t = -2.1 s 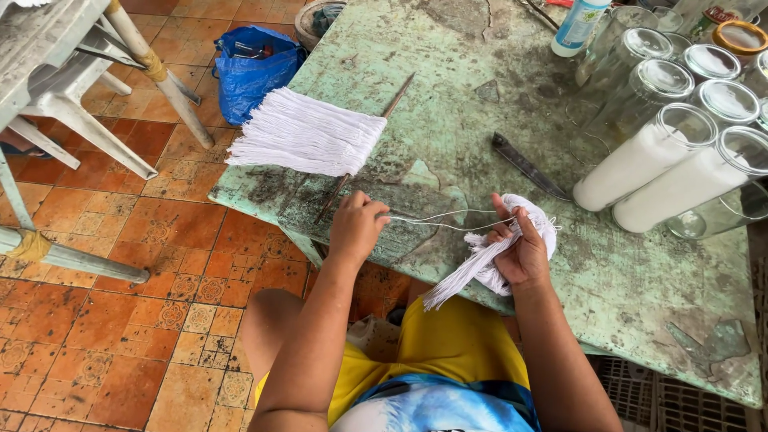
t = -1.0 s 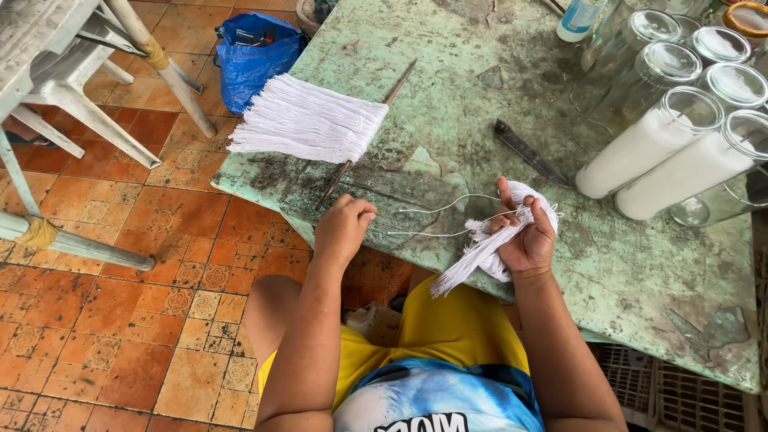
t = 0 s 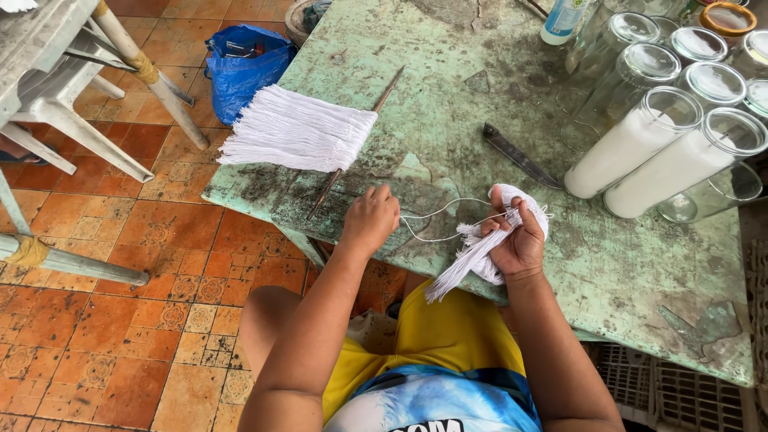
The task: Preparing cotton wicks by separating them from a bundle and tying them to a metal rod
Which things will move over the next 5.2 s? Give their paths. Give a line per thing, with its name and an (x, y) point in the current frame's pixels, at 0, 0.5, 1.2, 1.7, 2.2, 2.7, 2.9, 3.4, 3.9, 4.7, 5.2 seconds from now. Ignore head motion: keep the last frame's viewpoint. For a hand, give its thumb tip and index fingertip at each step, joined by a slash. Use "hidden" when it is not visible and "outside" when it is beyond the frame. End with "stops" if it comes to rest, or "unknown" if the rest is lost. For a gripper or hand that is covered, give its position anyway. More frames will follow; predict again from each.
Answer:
small bunch of looped white wicks: (474, 254) (531, 231) (436, 238) (441, 245) (409, 276) (436, 254) (438, 252) (430, 260) (412, 278) (407, 276) (402, 237)
single white cotton wick: (448, 218) (461, 192) (400, 242) (399, 239) (403, 226) (409, 243) (403, 236) (409, 240) hidden hidden hidden
left hand: (394, 218)/(389, 216) (367, 204)/(361, 202) (398, 230)/(413, 212) (396, 240)/(395, 238) (390, 230)/(393, 231) (404, 249)/(400, 250) (397, 241)/(396, 238) (403, 243)/(404, 236) (403, 253)/(404, 247) (397, 257)/(406, 253) (401, 240)/(418, 228)
right hand: (522, 202)/(516, 200) (570, 185)/(571, 184) (403, 234)/(413, 232) (405, 240)/(405, 240) (401, 239)/(402, 236) (413, 237)/(409, 237) (413, 235)/(415, 233) (446, 226)/(438, 241) (373, 309)/(377, 301) (386, 300)/(392, 292) (394, 236)/(395, 231)

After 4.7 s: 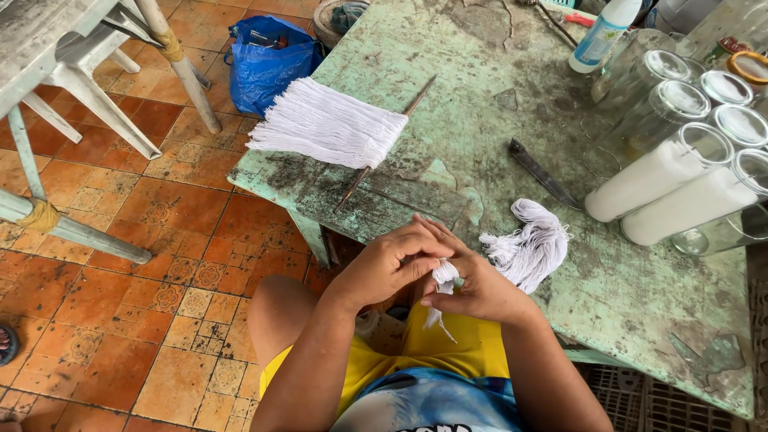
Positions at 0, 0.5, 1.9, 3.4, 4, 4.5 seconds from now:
metal rod with white wicks: (386, 142) (386, 142) (373, 201) (382, 208) (406, 198) (372, 163)
small bunch of looped white wicks: (444, 280) (441, 240) (490, 174) (468, 161) (481, 153) (485, 124)
left hand: (440, 259)/(448, 256) (445, 243)/(458, 233) (325, 237)/(329, 227) (340, 233)/(339, 228) (365, 234)/(360, 226) (306, 193)/(301, 183)
right hand: (421, 302)/(428, 294) (432, 239)/(433, 234) (498, 147)/(494, 144) (453, 167)/(461, 162) (458, 157)/(486, 153) (493, 119)/(482, 94)

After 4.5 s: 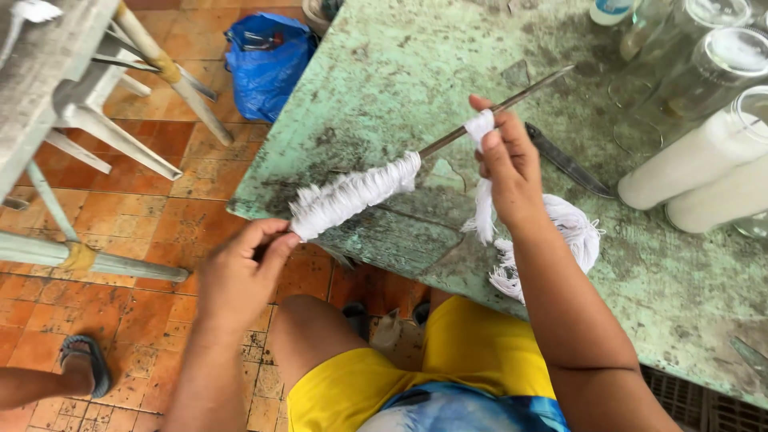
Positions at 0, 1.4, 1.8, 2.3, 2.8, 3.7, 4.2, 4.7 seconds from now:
metal rod with white wicks: (358, 194) (435, 269) (427, 278) (436, 282) (445, 284) (327, 255) (175, 246) (398, 322)
small bunch of looped white wicks: (481, 134) (499, 259) (491, 257) (525, 249) hidden hidden hidden hidden
left hand: (291, 237)/(285, 227) (360, 285)/(336, 290) (357, 304)/(334, 293) (333, 320)/(309, 319) (345, 326)/(320, 319) (222, 344)/(198, 342) (40, 407)/(55, 398) (291, 363)/(274, 361)
right hand: (489, 130)/(474, 98) (533, 262)/(461, 230) (448, 278)/(449, 255) (492, 289)/(477, 303) (463, 301)/(477, 300) (422, 397)/(427, 389) (415, 287)/(415, 279) (409, 388)/(406, 249)

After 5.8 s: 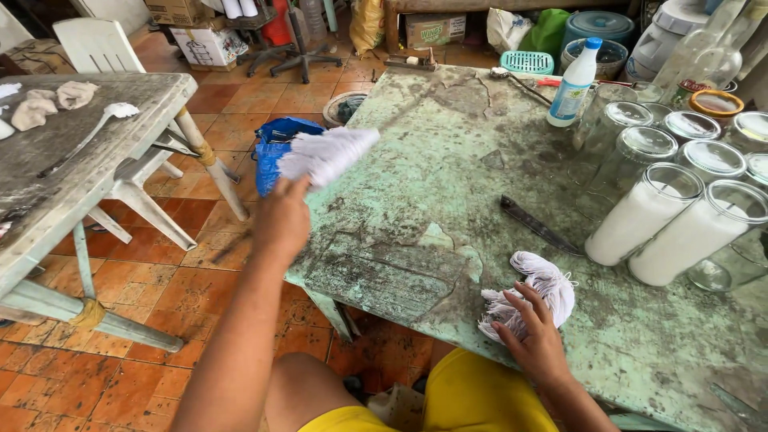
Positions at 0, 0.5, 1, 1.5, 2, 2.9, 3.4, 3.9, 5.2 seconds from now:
metal rod with white wicks: (334, 158) (388, 228) stops
loose bundle of white cotton wicks: (538, 298) (528, 294) (528, 305) (541, 226) (494, 272) (499, 250) (496, 234) stops
single white cotton wick: hidden hidden hidden hidden hidden (356, 245) (445, 256) (439, 247) (460, 272)
left hand: (301, 203)/(307, 174) (385, 271)/(391, 258) (425, 298)/(431, 293) (423, 297)/(429, 292) (421, 286)/(423, 282) (277, 245)/(279, 240) (453, 260)/(452, 256) (380, 261)/(379, 260) (425, 309)/(422, 309)
right hand: (496, 325)/(504, 294) (521, 310)/(537, 285) (537, 285)/(559, 272) (547, 209)/(552, 209) (459, 264)/(472, 263) (491, 250)/(497, 227) (445, 283)/(443, 278) (500, 229)/(493, 231) (519, 225)/(514, 222)

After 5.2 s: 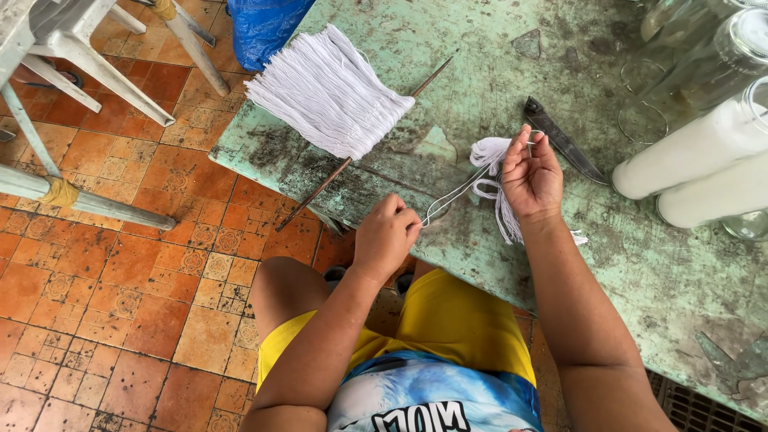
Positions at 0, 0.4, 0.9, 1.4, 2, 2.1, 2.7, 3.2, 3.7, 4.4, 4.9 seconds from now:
loose bundle of white cotton wicks: (503, 192) (503, 192) (503, 192) (503, 192) (503, 192) (503, 192) (503, 192) (503, 192) (503, 192) (507, 196) (481, 209)
single white cotton wick: (462, 191) (434, 177) (425, 210) (434, 199) (439, 192) (439, 191) (443, 198) (453, 195) (455, 221) (524, 152) (497, 168)
left hand: (416, 229)/(413, 229) (354, 198)/(353, 202) (423, 205)/(433, 190) (433, 203)/(431, 200) (433, 189)/(427, 193) (432, 190)/(427, 193) (436, 199)/(436, 201) (442, 199)/(442, 198) (447, 205)/(446, 207) (427, 208)/(431, 202) (426, 202)/(430, 194)
right hand: (545, 139)/(539, 135) (543, 136)/(542, 140) (428, 211)/(428, 207) (441, 199)/(439, 196) (445, 195)/(445, 194) (447, 193)/(444, 191) (446, 199)/(446, 199) (472, 179)/(469, 191) (430, 256)/(427, 246) (495, 174)/(513, 164) (462, 196)/(468, 176)

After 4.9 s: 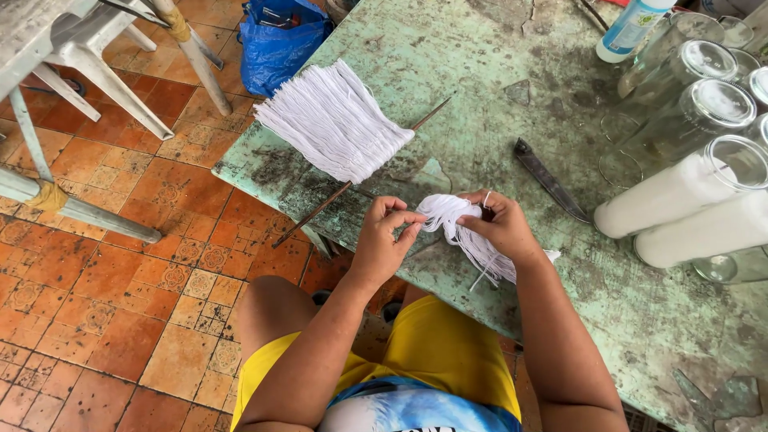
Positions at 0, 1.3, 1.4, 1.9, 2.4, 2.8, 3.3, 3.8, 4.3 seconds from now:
loose bundle of white cotton wicks: (472, 234) (464, 234) (467, 230) (509, 217) (536, 204) stops
single white cotton wick: (486, 199) (482, 204) (488, 202) (539, 180) (468, 213) (463, 215) hidden hidden hidden
single white cotton wick: hidden hidden (405, 215) (396, 203) (428, 216) (438, 226) (434, 205) (439, 204) (431, 211)
left hand: (418, 226)/(423, 219) (396, 218)/(398, 217) (386, 215)/(390, 217) (365, 205)/(367, 201) (434, 223)/(436, 223) (429, 219)/(429, 222) (364, 215)/(368, 210) (385, 213)/(381, 215) (371, 212)/(367, 214)
right hand: (453, 223)/(459, 205) (450, 231)/(454, 212) (455, 225)/(462, 208) (502, 194)/(514, 173) (436, 236)/(440, 231) (457, 214)/(458, 216) (503, 182)/(499, 188) stops

